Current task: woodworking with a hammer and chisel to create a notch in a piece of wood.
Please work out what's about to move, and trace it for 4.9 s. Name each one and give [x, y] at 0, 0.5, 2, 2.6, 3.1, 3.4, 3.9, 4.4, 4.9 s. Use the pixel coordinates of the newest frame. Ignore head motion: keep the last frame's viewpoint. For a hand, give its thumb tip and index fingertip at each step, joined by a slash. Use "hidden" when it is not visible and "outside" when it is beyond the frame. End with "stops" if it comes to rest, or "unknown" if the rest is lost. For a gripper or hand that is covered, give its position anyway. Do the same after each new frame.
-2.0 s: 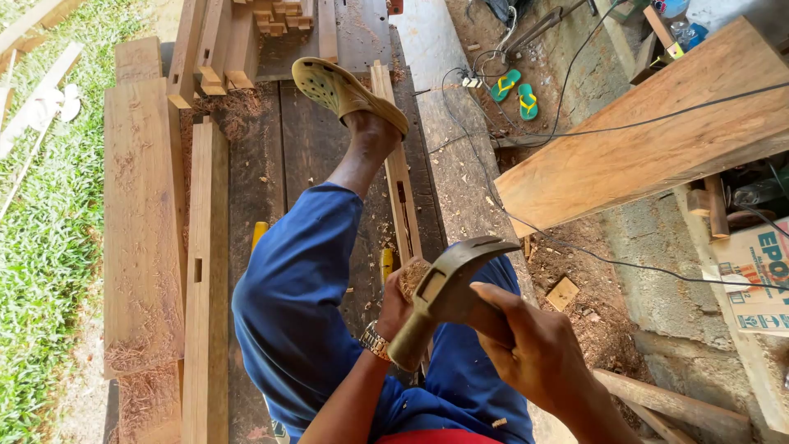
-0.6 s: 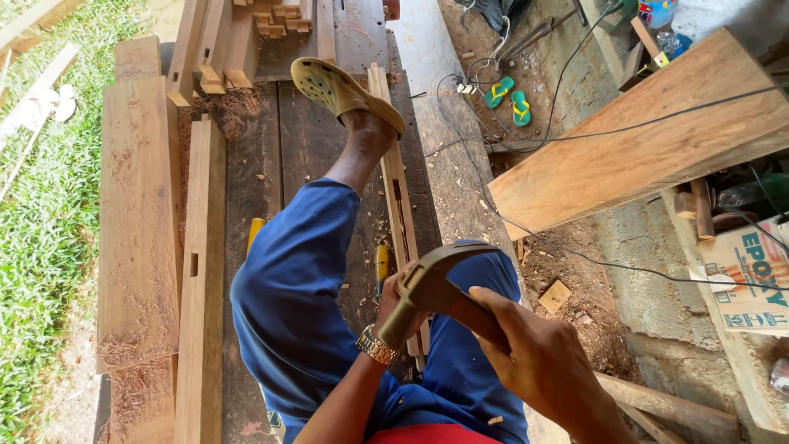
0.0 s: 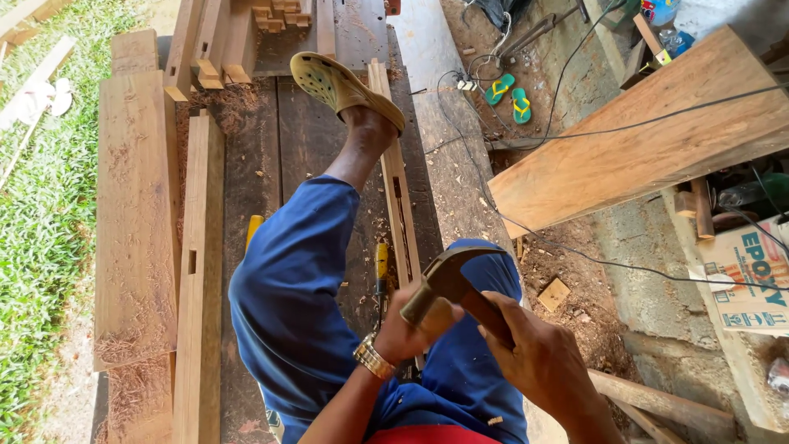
claw hammer with dark wooden handle: [478, 308] [482, 311] [489, 312] [515, 327] [523, 270] [514, 258] [483, 250] [493, 308] [525, 319]
wide chisel with wooden handle: [429, 316] [405, 295] [384, 289] [386, 276] [383, 267] [375, 266] [367, 255] [373, 248] [351, 220]
left hand: [457, 315]/[446, 309] [438, 308]/[429, 286] [415, 284]/[409, 281] [416, 279]/[410, 273] [414, 277]/[406, 274] [406, 273]/[398, 271] [397, 258]/[386, 254] [394, 250]/[390, 244] [367, 215]/[355, 216]
right hand: [483, 331]/[489, 294] [485, 334]/[492, 293] [465, 332]/[484, 318] [477, 330]/[493, 326] [478, 276]/[490, 269] [470, 269]/[477, 264] [446, 269]/[453, 268] [455, 347]/[464, 342] [484, 343]/[493, 339]

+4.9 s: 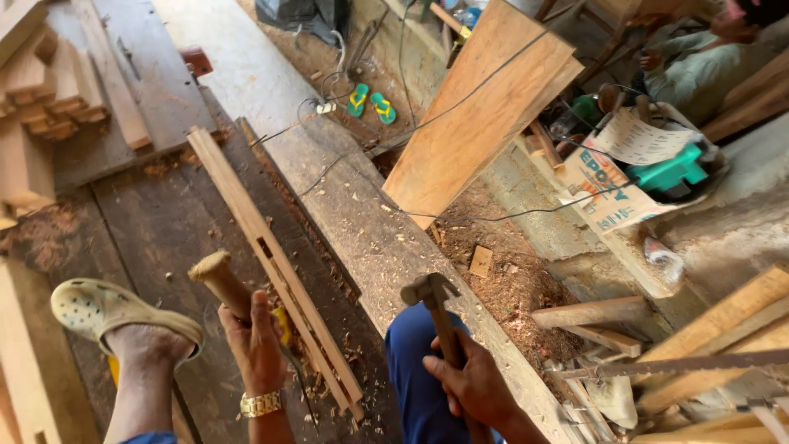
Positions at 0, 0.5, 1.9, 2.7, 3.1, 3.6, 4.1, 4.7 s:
claw hammer with dark wooden handle: [444, 331] [467, 305] [469, 299] [432, 380] outside [425, 417] stops
wide chisel with wooden handle: [244, 308] [260, 351] [265, 366] stops
narrow chisel with yellow handle: [291, 345] [291, 345] [291, 345] [231, 340] [259, 410] outside [412, 432] outside
left hand: [258, 295]/[250, 298] [273, 334]/[248, 333] [311, 341]/[287, 325] [260, 328]/[243, 322] [284, 374]/[271, 358] outside/[390, 443] outside/[385, 420] outside
right hand: [428, 362]/[436, 350] [451, 333]/[454, 324] [452, 330]/[458, 322] [452, 412]/[439, 360] outside/[386, 441] [404, 425]/[391, 437] outside/[418, 441] outside

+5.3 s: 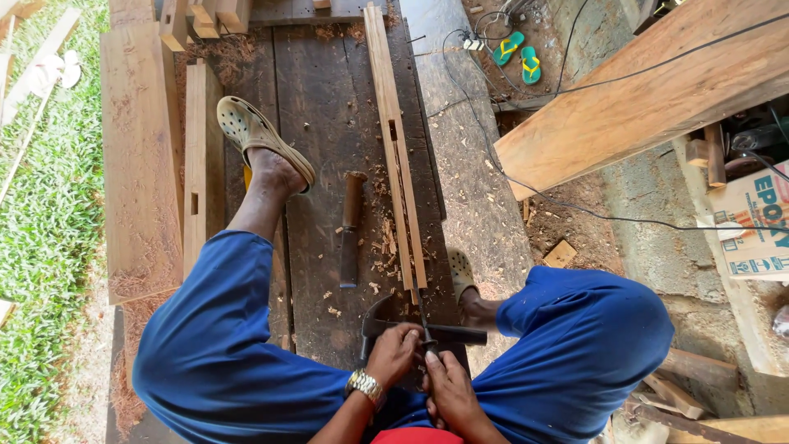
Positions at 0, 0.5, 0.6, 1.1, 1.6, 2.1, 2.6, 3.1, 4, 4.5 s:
narrow chisel with yellow handle: [429, 343] [424, 305] [423, 305] [422, 288] [421, 292] [417, 270] [441, 241] [422, 312] [425, 333] [416, 294]
left hand: [415, 331]/[419, 331] [415, 302]/[413, 310] [416, 300]/[416, 313] [416, 300]/[414, 312] [415, 301]/[409, 312] [415, 302]/[411, 310] [420, 304]/[409, 318] [417, 303]/[408, 306] stops
right hand: [429, 355]/[427, 368] [422, 309]/[419, 325] [427, 314]/[420, 327] [426, 294]/[424, 298] [423, 299]/[424, 306] [418, 275]/[420, 284] [444, 243]/[441, 245] [429, 320]/[422, 322] [426, 339]/[425, 344] [417, 301]/[415, 306]

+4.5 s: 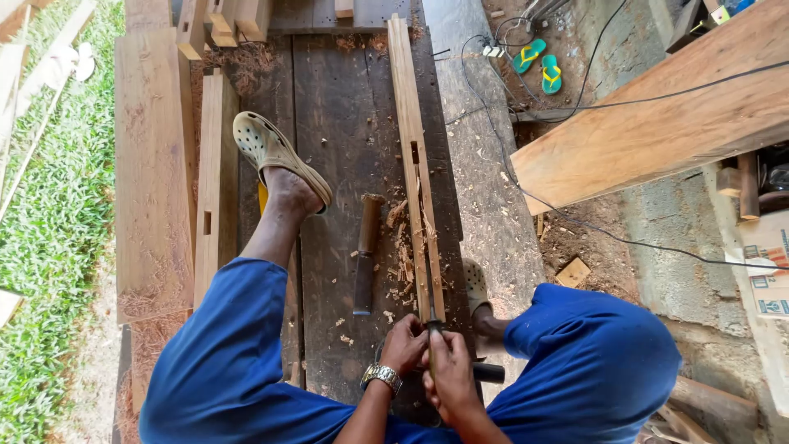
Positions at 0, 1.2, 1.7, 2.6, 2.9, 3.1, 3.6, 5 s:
narrow chisel with yellow handle: [434, 326] [426, 248] [427, 219] [439, 276] [435, 264] [431, 263] [429, 261] [424, 207]
right hand: [435, 335]/[432, 337] [428, 249]/[425, 259] [427, 223]/[425, 233] [440, 294]/[444, 284] [437, 271]/[441, 265] [434, 276]/[437, 267] [433, 272]/[436, 264] [426, 216]/[425, 210]

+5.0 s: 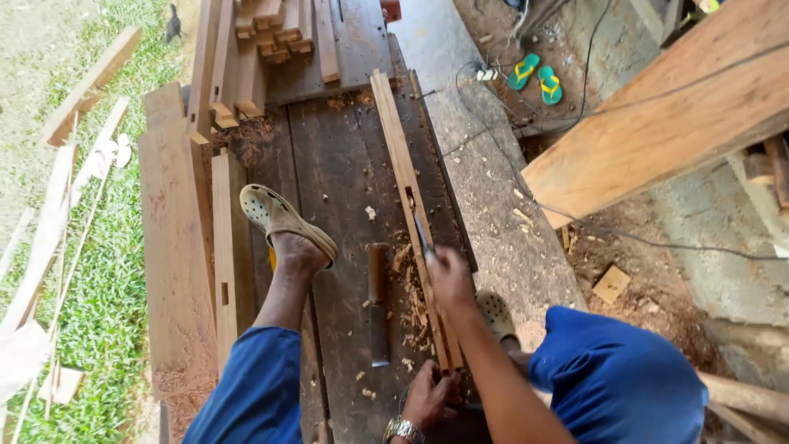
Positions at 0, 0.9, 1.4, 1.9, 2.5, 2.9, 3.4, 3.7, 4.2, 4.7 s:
narrow chisel with yellow handle: [428, 252] [443, 282] [443, 310] [443, 317] [436, 293] [434, 270] [439, 291] [434, 277] [433, 281] [458, 300]
left hand: [454, 374]/[444, 376] [460, 378]/[449, 381] [453, 375]/[445, 368] [453, 380]/[446, 374] [455, 363]/[448, 354] [458, 365]/[450, 368] [454, 364]/[447, 360] [453, 364]/[445, 364] [451, 367]/[442, 358] [451, 356]/[445, 359]
right hand: [431, 261]/[430, 255] [447, 294]/[445, 289] [447, 321]/[447, 317] [445, 330]/[446, 322] [442, 309]/[443, 304] [439, 281]/[437, 278] [443, 302]/[443, 299] [440, 291]/[439, 285] [437, 284]/[438, 275] [459, 311]/[460, 296]

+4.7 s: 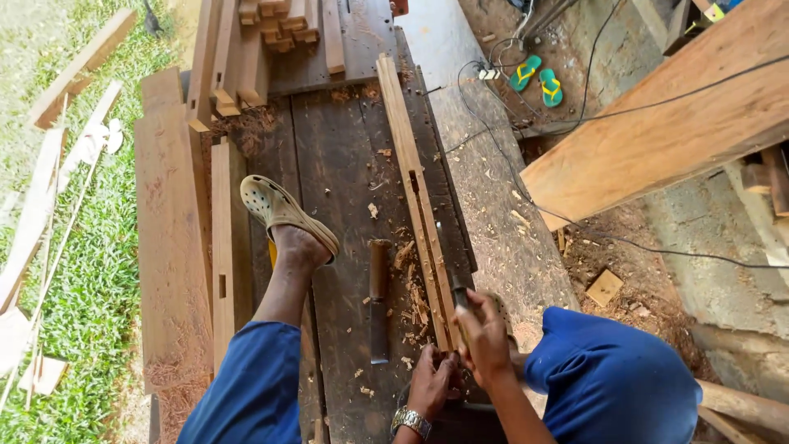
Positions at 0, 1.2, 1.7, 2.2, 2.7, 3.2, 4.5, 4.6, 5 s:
narrow chisel with yellow handle: [460, 298] [446, 312] [438, 263] [437, 261] [492, 263] [467, 384] [445, 352] [447, 369] [443, 342]
left hand: [451, 354]/[445, 357] [444, 354]/[437, 349] [454, 352]/[448, 353] [453, 353]/[449, 356] [455, 356]/[450, 352] [454, 353]/[443, 354] [437, 362]/[431, 357] [437, 363]/[430, 361] [441, 369]/[435, 365]
right hand: [461, 309]/[462, 294] [449, 327]/[454, 312] [441, 283]/[445, 272] [439, 273]/[441, 264] [496, 283]/[493, 260] [476, 413]/[480, 385] [451, 373]/[451, 357] [452, 378]/[453, 360] [447, 360]/[450, 343]

